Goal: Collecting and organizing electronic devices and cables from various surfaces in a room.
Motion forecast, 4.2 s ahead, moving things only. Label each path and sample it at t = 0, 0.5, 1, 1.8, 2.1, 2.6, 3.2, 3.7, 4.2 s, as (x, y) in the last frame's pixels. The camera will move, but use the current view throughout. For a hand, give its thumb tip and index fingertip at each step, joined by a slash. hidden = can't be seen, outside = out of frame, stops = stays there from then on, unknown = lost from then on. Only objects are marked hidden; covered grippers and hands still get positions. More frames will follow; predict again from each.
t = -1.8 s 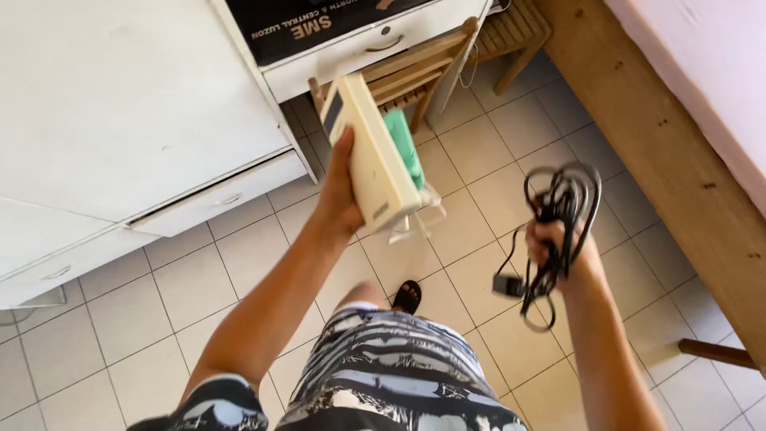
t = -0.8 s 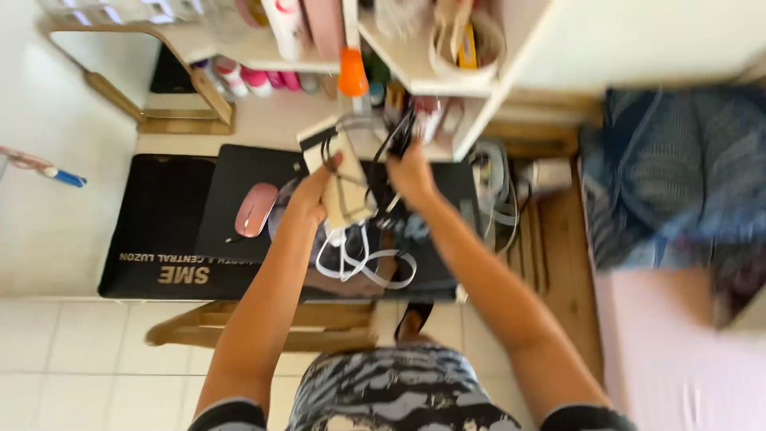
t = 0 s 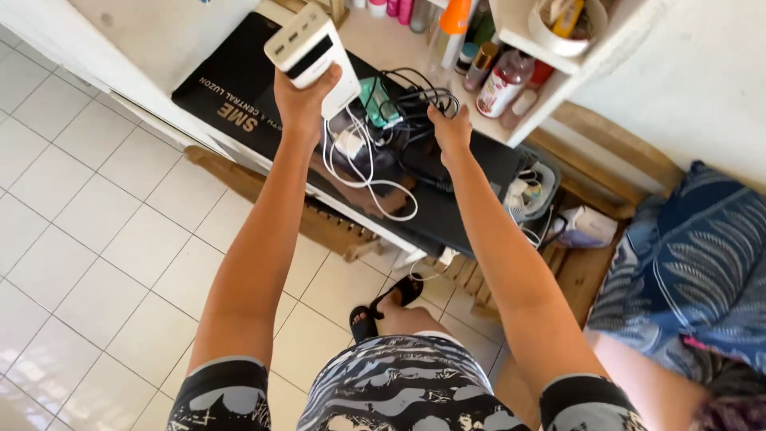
large white power bank: (314, 62) (461, 187) (554, 279) (541, 204) (547, 199) (556, 203) stops
white wall charger with cable: hidden hidden (532, 194) (541, 180) (570, 172) (588, 205) (570, 238) (569, 194) (586, 221)
left hand: (338, 67)/(306, 48) (473, 203)/(462, 167) (546, 264)/(537, 265) (494, 228)/(497, 234) (527, 201)/(532, 209) (525, 252)/(536, 261) (536, 255)/(546, 278) (551, 198)/(560, 183) (550, 240)/(539, 236)
right hand: (429, 107)/(460, 103) (439, 223)/(455, 182) (546, 301)/(547, 284) (523, 223)/(537, 222) (531, 221)/(548, 215) (552, 247)/(538, 251) (559, 238)/(565, 241) (551, 284)/(549, 287) (607, 248)/(594, 238)

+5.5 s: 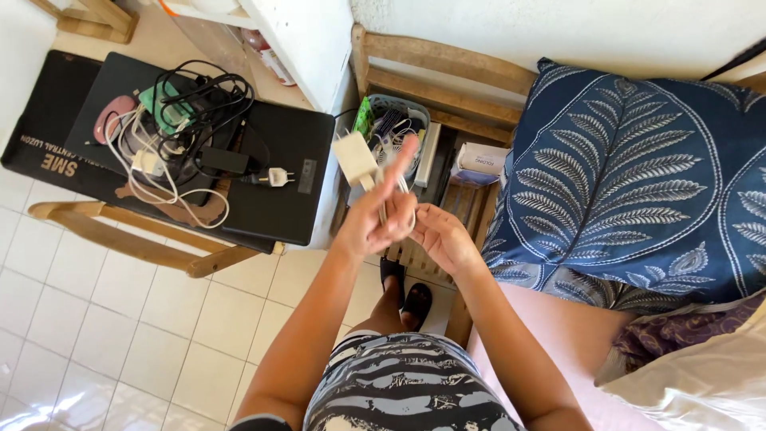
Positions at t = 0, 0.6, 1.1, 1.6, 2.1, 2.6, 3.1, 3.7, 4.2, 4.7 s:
white wall charger with cable: (357, 160) (336, 170) (336, 187) (364, 200) (339, 197) (382, 222) (390, 150) (412, 138) stops
white USB cable: (345, 234) (345, 234) (345, 234) (345, 234) (345, 234) (345, 234) (345, 234) (368, 232) (387, 230) (408, 171)
left hand: (379, 176)/(409, 143) (339, 190)/(389, 190) (330, 189)/(343, 229) (387, 219)/(425, 243) (332, 193)/(377, 145) (420, 216)/(373, 168) (404, 170)/(397, 184) (419, 158)/(414, 166) (393, 231)/(388, 207) (408, 189)/(428, 191)
right hand: (424, 210)/(410, 208) (395, 226)/(385, 214) (385, 208)/(374, 198) (404, 191)/(404, 188) (391, 235)/(387, 225) (410, 210)/(418, 209) (416, 238)/(418, 227) (400, 236)/(386, 218) (394, 221)/(396, 220) (404, 202)/(420, 192)

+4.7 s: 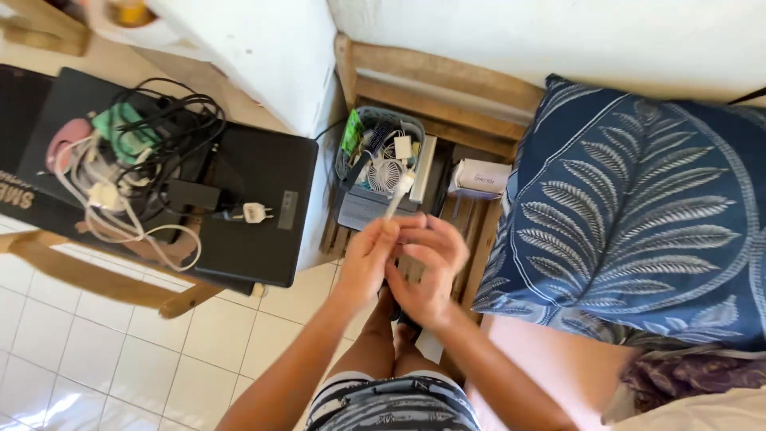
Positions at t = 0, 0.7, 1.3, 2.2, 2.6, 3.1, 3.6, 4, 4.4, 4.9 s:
white USB cable: (399, 201) (383, 267) (384, 262) (349, 234) (394, 273) (356, 203) (417, 273) (398, 264) (386, 256) (413, 257)
left hand: (398, 229)/(421, 227) (357, 234)/(383, 218) (386, 235)/(408, 241) (323, 212)/(324, 179) (375, 289)/(412, 289) (332, 186)/(333, 148) (377, 282)/(443, 277) (387, 256)/(425, 230) (367, 242)/(405, 259) (386, 243)/(409, 252)
right hand: (392, 253)/(410, 247) (388, 237)/(388, 233) (389, 240)/(388, 237) (376, 289)/(364, 271) (415, 231)/(415, 234) (401, 264)/(391, 250) (435, 225)/(426, 210) (465, 214)/(474, 199) (436, 257)/(446, 244) (437, 246)/(429, 241)

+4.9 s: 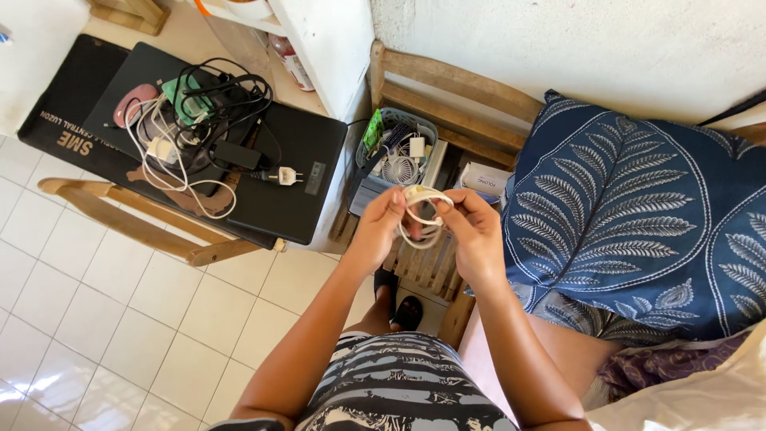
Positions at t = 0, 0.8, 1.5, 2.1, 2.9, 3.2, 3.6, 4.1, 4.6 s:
white USB cable: (421, 214) (451, 198) (434, 206) (436, 192) (361, 140) (318, 149) (407, 197) (431, 227) (418, 216)
left hand: (401, 196)/(419, 209) (343, 186)/(341, 163) (434, 229)/(427, 226) (402, 227)/(368, 212) (316, 134)/(338, 151) (289, 144)/(304, 153) (388, 181)/(400, 181) (426, 212)/(438, 195) (396, 196)/(400, 221)
right hand: (443, 204)/(436, 201) (473, 191)/(465, 189) (452, 191)/(451, 176) (462, 166)/(460, 153) (400, 241)/(395, 245) (482, 236)/(462, 227) (415, 200)/(420, 192) (435, 209)/(437, 183) (538, 133)/(551, 120)

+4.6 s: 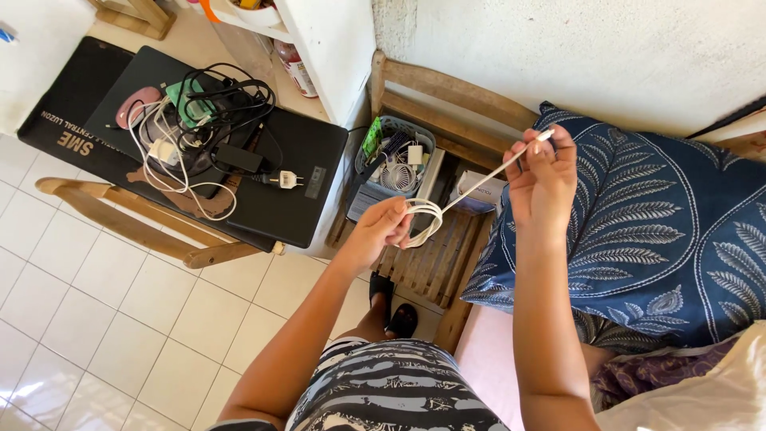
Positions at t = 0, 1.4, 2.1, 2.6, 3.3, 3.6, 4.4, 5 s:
white USB cable: (419, 221) (453, 193) (411, 202) (396, 189) (395, 175) stops
black round hairbrush: (378, 159) (378, 159) (378, 159) (378, 159) (388, 157) (374, 163) (70, 126) (38, 69)
left hand: (398, 202)/(400, 227) (404, 194)/(408, 199) (410, 217)/(411, 215) (390, 188)/(384, 177) (375, 176)/(369, 164) (377, 170)/(367, 153) outside outside
right hand: (535, 144)/(548, 132) (476, 181)/(466, 164) (428, 195)/(425, 190) (408, 189)/(409, 181) (399, 174)/(406, 152) (383, 176)/(382, 149) outside outside

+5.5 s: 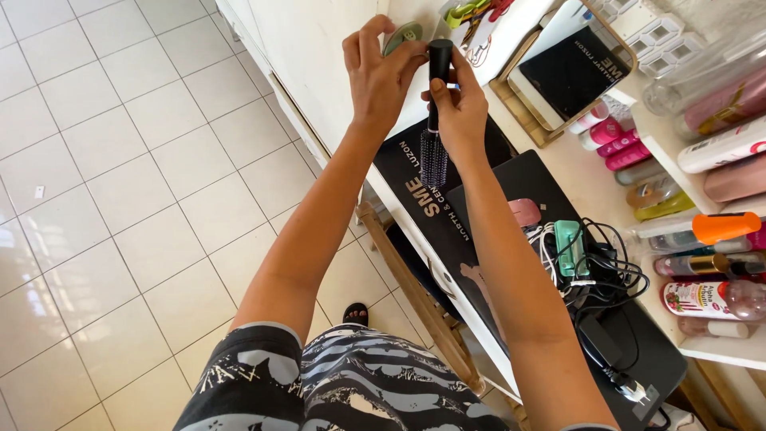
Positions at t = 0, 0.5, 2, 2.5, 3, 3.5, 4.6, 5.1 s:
mint green power bank: (570, 249) (570, 249) (554, 225) (642, 316) outside (629, 410) (630, 355) (630, 355)
white charger with long tangled cable: (545, 257) (545, 257) (514, 274) (511, 271) (520, 283) (520, 283) (520, 283) (510, 283)
black round hairbrush: (436, 114) (415, 67) (380, 71) stops
left hand: (422, 55)/(421, 47) (398, 71)/(411, 53) (488, 290)/(508, 270) (498, 282)/(508, 260) (653, 422)/(662, 399) (611, 418)/(597, 387) outside (473, 384)/(483, 365)
right hand: (432, 81)/(449, 46) (415, 69)/(448, 25) (537, 240)/(559, 224) (661, 329)/(679, 320) outside (627, 402)/(621, 394) outside/(648, 428) (574, 385)/(570, 372)

